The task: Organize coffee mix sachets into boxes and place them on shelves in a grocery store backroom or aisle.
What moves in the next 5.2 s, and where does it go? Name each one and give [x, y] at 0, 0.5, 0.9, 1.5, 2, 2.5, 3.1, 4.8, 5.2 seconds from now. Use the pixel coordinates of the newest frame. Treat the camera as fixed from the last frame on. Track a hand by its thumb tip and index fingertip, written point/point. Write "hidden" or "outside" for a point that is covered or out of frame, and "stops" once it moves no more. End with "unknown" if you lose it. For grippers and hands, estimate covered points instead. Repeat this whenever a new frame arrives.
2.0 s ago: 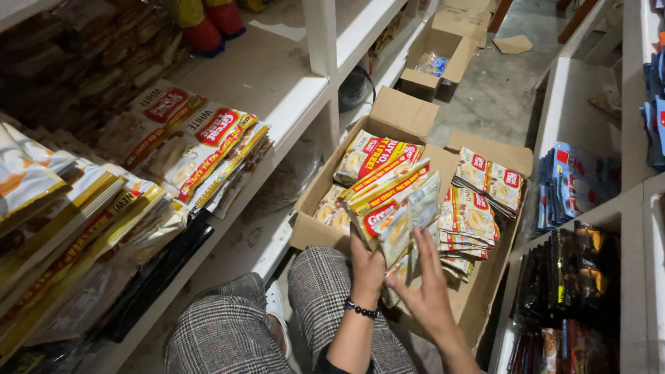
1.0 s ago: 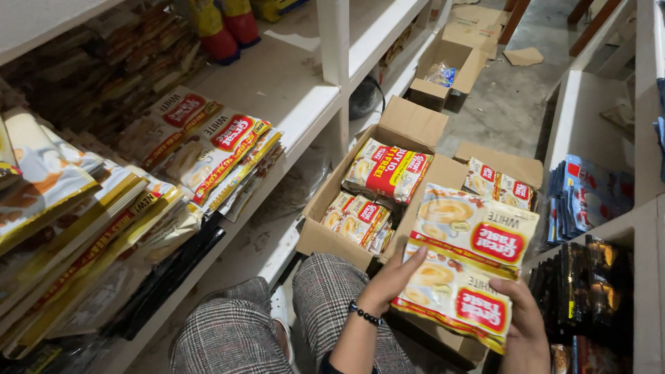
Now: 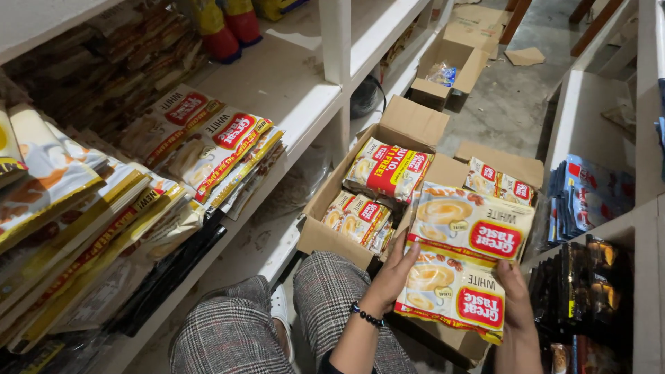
Great Taste White coffee sachet strip: [462, 259] [447, 248] [425, 229] [228, 63] [203, 102] [197, 120] stops
Great Taste White coffee sachet strip: [477, 221] [477, 221] [477, 221] [477, 221] [477, 221] [477, 221] [477, 221] [562, 327] [554, 309]
left hand: [416, 245]/[415, 229] [405, 243]/[409, 232] [383, 234]/[385, 218] [172, 85]/[183, 79] [264, 150]/[220, 112] [330, 189]/[299, 144] [447, 284]/[437, 274] [449, 286]/[458, 263] [451, 343]/[475, 322]
right hand: [504, 260]/[491, 241] [490, 255]/[479, 236] [474, 271]/[473, 238] [297, 67]/[283, 60] [239, 93]/[234, 92] [311, 144]/[305, 135] [455, 263]/[457, 255] unknown

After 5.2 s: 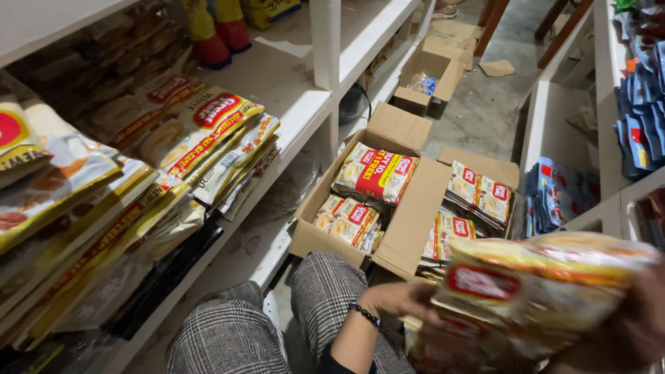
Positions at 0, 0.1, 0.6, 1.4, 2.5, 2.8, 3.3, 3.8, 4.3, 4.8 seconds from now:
Great Taste White coffee sachet strip: [530, 296] [483, 287] [447, 274] [440, 267] [450, 262] [449, 251] [436, 246] [404, 237] [380, 232] [415, 258]
left hand: [436, 334]/[458, 313] [436, 304]/[453, 290] [387, 236]/[404, 241] [413, 262]/[427, 235] [425, 255]/[425, 238] [435, 270]/[432, 242] [422, 255]/[422, 242] [383, 232]/[380, 219] [352, 221]/[355, 217] [359, 222]/[361, 216]
right hand: [595, 271]/[582, 261] [562, 251]/[550, 243] [492, 241]/[484, 230] [469, 245]/[468, 232] [479, 248]/[475, 243] [482, 232]/[479, 225] [466, 231]/[463, 217] [427, 312]/[425, 298] [441, 308]/[434, 303] [524, 319]/[516, 299]

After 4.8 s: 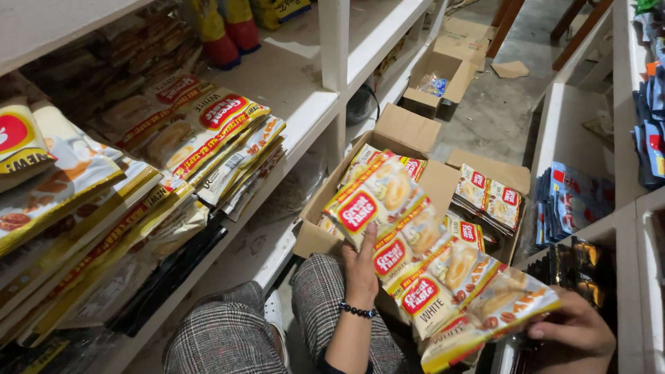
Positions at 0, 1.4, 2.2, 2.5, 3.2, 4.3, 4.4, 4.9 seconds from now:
Great Taste White coffee sachet strip: [426, 265] [432, 247] [414, 244] [397, 234] [424, 259] [404, 215] [404, 215] [444, 239]
left hand: [370, 227]/[372, 220] [409, 249]/[411, 228] [398, 241]/[392, 221] [374, 232]/[365, 215] [358, 228]/[354, 218] [387, 236]/[379, 216] [386, 233]/[381, 215] [408, 252]/[423, 231]
right hand: [537, 332]/[529, 311] [480, 228]/[488, 210] [463, 257]/[460, 236] [436, 295]/[433, 284] [532, 270]/[505, 253] [391, 273]/[425, 230] [388, 274]/[426, 229] [447, 270]/[465, 248]

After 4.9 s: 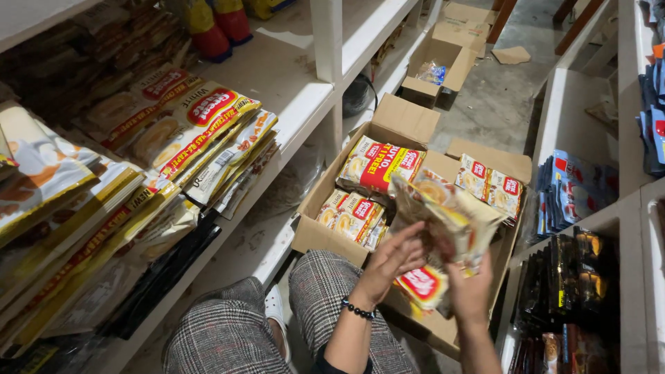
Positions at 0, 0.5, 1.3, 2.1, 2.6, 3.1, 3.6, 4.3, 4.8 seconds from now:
Great Taste White coffee sachet strip: [442, 231] [452, 261] [385, 181] [188, 58] [170, 69] [150, 85] stops
Great Taste White coffee sachet strip: [465, 231] [465, 231] [465, 231] [465, 231] [465, 231] [465, 231] [465, 231] [465, 231] [498, 211]
left hand: [405, 246]/[420, 224] [419, 245]/[424, 239] [332, 184]/[344, 169] [235, 88]/[169, 51] [248, 129]/[193, 82] unknown
right hand: [445, 262]/[463, 239] [491, 260]/[469, 245] [459, 208]/[442, 183] [245, 40]/[232, 31] [222, 55]/[219, 43] [245, 267]/[245, 246] [251, 275]/[250, 256] [472, 276]/[469, 274] [471, 256]/[464, 261]

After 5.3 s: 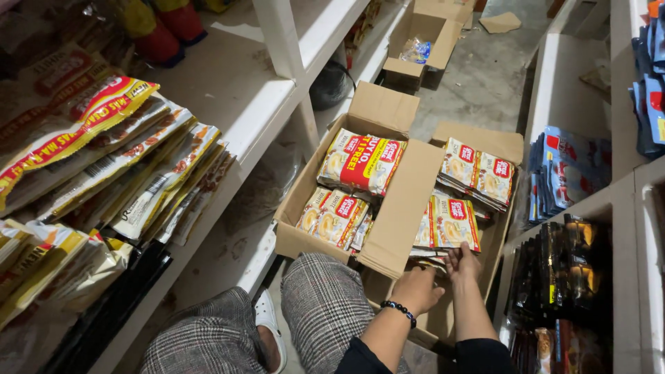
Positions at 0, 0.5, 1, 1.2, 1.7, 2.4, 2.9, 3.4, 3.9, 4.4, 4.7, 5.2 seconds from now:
Great Taste White coffee sachet strip: [447, 223] [447, 218] [389, 227] [384, 222] [393, 232] [438, 244] [360, 234] [383, 226] [368, 211] [378, 214] [350, 222] [372, 259]
left hand: [442, 292]/[431, 276] [437, 268]/[429, 222] [359, 228]/[362, 200] [362, 229]/[365, 201] [359, 230]/[370, 205] [407, 264]/[410, 228] [320, 224]/[356, 201] [367, 234]/[374, 209] [345, 223]/[348, 203] [337, 232]/[345, 207] [316, 223]/[318, 204] [313, 221]/[318, 205]
right hand: [465, 241]/[461, 245] [458, 244]/[453, 253] [468, 309]/[465, 270] [496, 234]/[520, 224] [446, 228]/[444, 211] [528, 162]/[515, 179] [434, 214]/[434, 213] [442, 205]/[436, 194] [448, 217]/[423, 217] [424, 254]/[417, 246] [435, 273]/[430, 262] [525, 283]/[525, 279]

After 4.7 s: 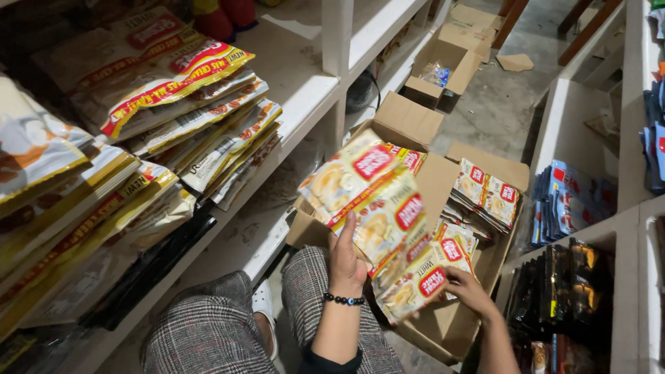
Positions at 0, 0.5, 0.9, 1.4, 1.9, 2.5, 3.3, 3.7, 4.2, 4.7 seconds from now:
Great Taste White coffee sachet strip: [382, 220] [418, 247] [439, 231] [425, 225] [426, 232] [417, 237] [400, 221] [398, 222] [400, 246] [411, 247]
left hand: [354, 215]/[355, 199] [350, 213]/[353, 201] [387, 223]/[389, 206] [386, 228]/[400, 221] [411, 237]/[412, 215] [395, 229]/[398, 211] [376, 221]/[381, 204] [375, 221]/[381, 205] [358, 218]/[360, 206] [365, 218]/[362, 205]
right hand: [442, 284]/[438, 274] [542, 292]/[542, 289] [569, 219]/[574, 223] [478, 171]/[483, 174] [462, 191]/[478, 179] [485, 220]/[450, 215] [437, 280]/[413, 282] [430, 281]/[406, 283] [474, 291]/[452, 282] [526, 279]/[482, 252]

